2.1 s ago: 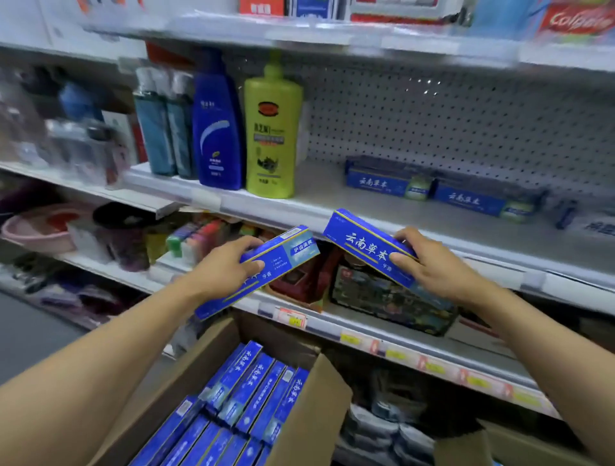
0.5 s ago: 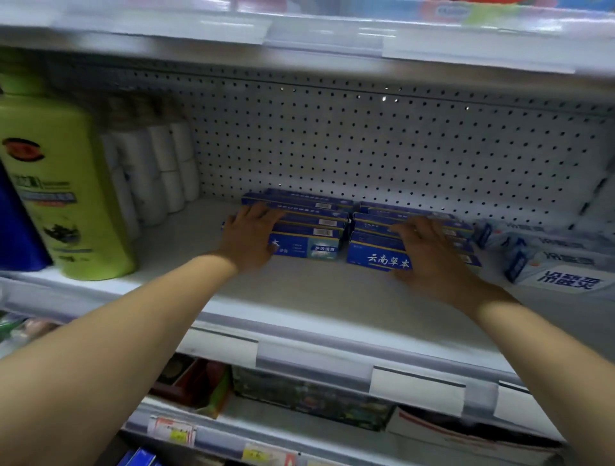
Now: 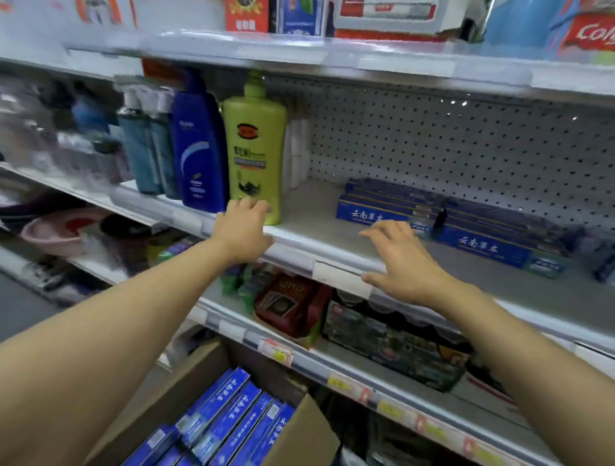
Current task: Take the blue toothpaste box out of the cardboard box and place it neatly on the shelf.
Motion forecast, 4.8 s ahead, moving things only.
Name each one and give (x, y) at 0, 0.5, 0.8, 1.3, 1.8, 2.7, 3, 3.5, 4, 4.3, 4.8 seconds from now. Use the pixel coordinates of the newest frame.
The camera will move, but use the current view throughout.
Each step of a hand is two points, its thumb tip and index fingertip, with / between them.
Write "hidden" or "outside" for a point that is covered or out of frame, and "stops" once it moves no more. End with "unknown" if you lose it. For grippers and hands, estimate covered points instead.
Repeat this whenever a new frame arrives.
blue toothpaste box: (149, 450) (149, 450) (149, 450) (149, 450) outside outside outside outside outside outside outside
blue toothpaste box: (213, 404) (213, 404) (213, 404) (213, 404) (213, 404) (212, 405) (220, 440) (202, 454) (219, 435) (221, 439) (211, 408)
left hand: (273, 236)/(266, 205) (90, 423)/(90, 383) outside outside outside outside outside outside outside outside (109, 465)/(102, 462)
right hand: (354, 273)/(356, 227) (192, 414)/(189, 361) (184, 442)/(180, 396) (213, 416)/(203, 387) (216, 421)/(203, 394) (216, 414)/(211, 392) (208, 446)/(231, 421) (223, 429)/(190, 412) (222, 453)/(217, 419) (228, 447)/(222, 421) (215, 425)/(219, 399)

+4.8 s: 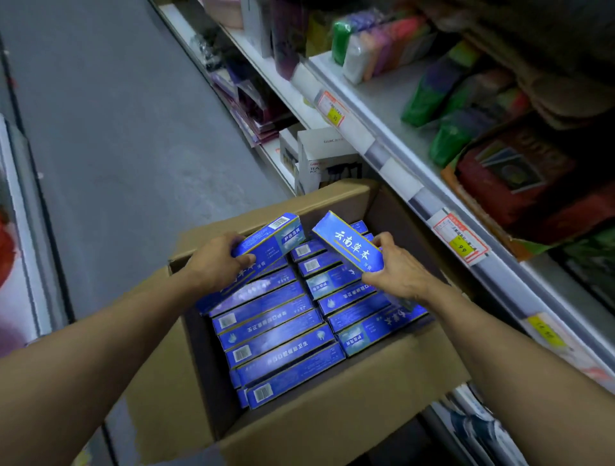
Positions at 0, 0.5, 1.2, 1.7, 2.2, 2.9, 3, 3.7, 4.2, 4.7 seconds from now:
blue toothpaste box: (252, 261) (255, 200) outside outside outside outside outside outside hidden hidden
blue toothpaste box: (363, 258) (488, 242) hidden hidden hidden hidden hidden hidden hidden hidden
left hand: (253, 254)/(248, 246) (259, 189)/(264, 177) unknown
right hand: (361, 277)/(372, 251) (502, 206)/(489, 234) unknown

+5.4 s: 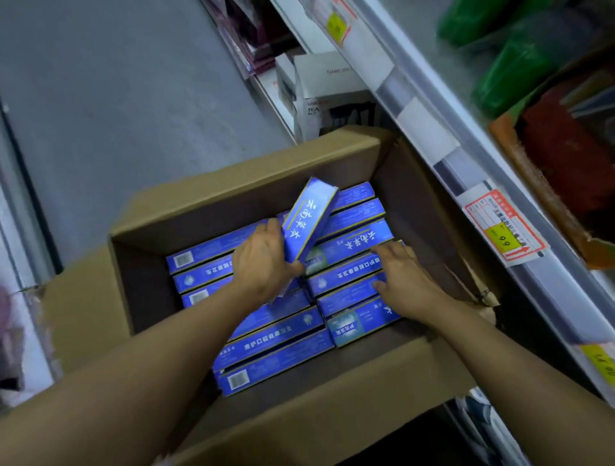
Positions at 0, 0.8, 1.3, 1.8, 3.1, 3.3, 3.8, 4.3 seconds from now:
blue toothpaste box: (298, 235) (250, 290) (260, 282) (244, 275) (215, 262) (210, 251) (232, 263) (226, 253)
blue toothpaste box: (372, 316) (372, 316) (375, 314) (378, 315) (335, 283) (318, 266) (325, 291) (325, 286)
left hand: (300, 261)/(277, 234) (255, 276)/(284, 273) (266, 303)/(263, 263) (260, 291)/(243, 256) (223, 281)/(192, 257) (222, 272)/(186, 252) (245, 281)/(212, 255) (237, 243)/(210, 242)
right hand: (373, 278)/(371, 245) (400, 298)/(381, 264) (403, 301)/(380, 284) (384, 323)/(372, 296) (320, 237)/(321, 212) (347, 226)/(350, 223) (334, 290)/(329, 248) (341, 297)/(335, 262)

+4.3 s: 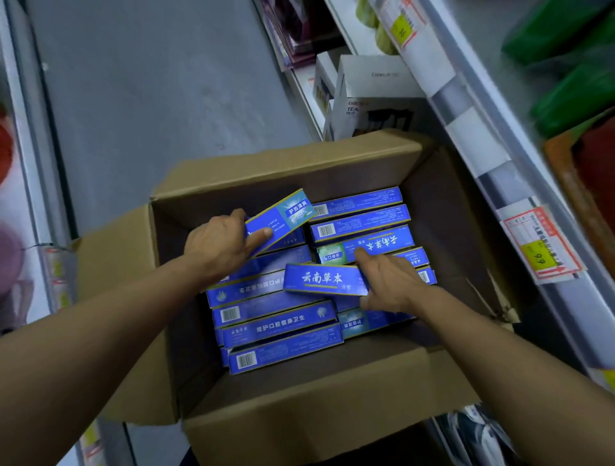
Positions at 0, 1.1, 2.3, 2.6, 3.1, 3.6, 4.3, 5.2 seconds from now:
blue toothpaste box: (411, 258) (411, 258) (411, 258) (411, 258) (411, 258) (411, 258) (411, 258) (385, 263)

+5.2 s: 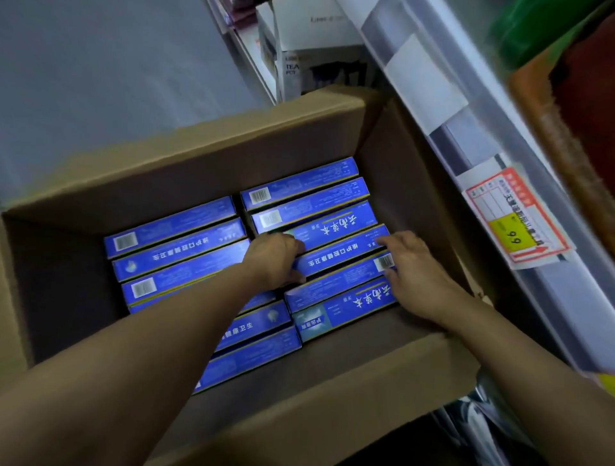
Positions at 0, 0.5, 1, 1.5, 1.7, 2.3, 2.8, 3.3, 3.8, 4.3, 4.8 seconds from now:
blue toothpaste box: (338, 253) (284, 247) (228, 261) (207, 261) (202, 266) (216, 257) (201, 269) (201, 271) (217, 280) (222, 274) (215, 243)
blue toothpaste box: (341, 281) (341, 281) (340, 281) (323, 254) (313, 237) (327, 239) (336, 235) (336, 253) (313, 280) (306, 284) (336, 320)
left hand: (308, 273)/(296, 253) (252, 243)/(247, 238) (190, 260)/(191, 243) (172, 268)/(168, 256) (170, 270)/(166, 264) (201, 268)/(190, 240) (198, 252)/(232, 217) (214, 226)/(260, 239) (190, 274)/(222, 219) (191, 283)/(207, 243) (208, 245)/(202, 218)
right hand: (386, 267)/(377, 236) (388, 271)/(379, 239) (354, 287)/(333, 253) (333, 265)/(329, 249) (318, 239)/(319, 236) (325, 228)/(330, 221) (334, 224)/(338, 215) (337, 242)/(343, 233) (317, 269)/(332, 263) (314, 272)/(324, 268) (357, 296)/(369, 271)

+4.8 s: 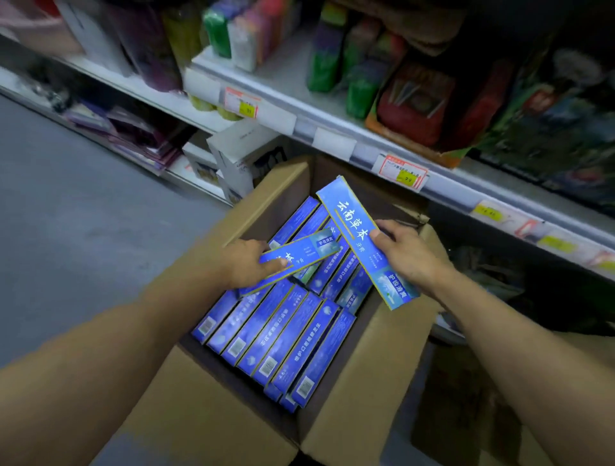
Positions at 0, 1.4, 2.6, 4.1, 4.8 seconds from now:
blue toothpaste box: (288, 260) outside outside hidden hidden
blue toothpaste box: (358, 286) (358, 286) (358, 286) (358, 286) (366, 275)
left hand: (288, 261)/(269, 258) outside outside (267, 312)/(251, 284) (310, 293)/(303, 273)
right hand: (369, 229)/(366, 223) outside outside (371, 265)/(355, 239) (373, 274)/(348, 272)

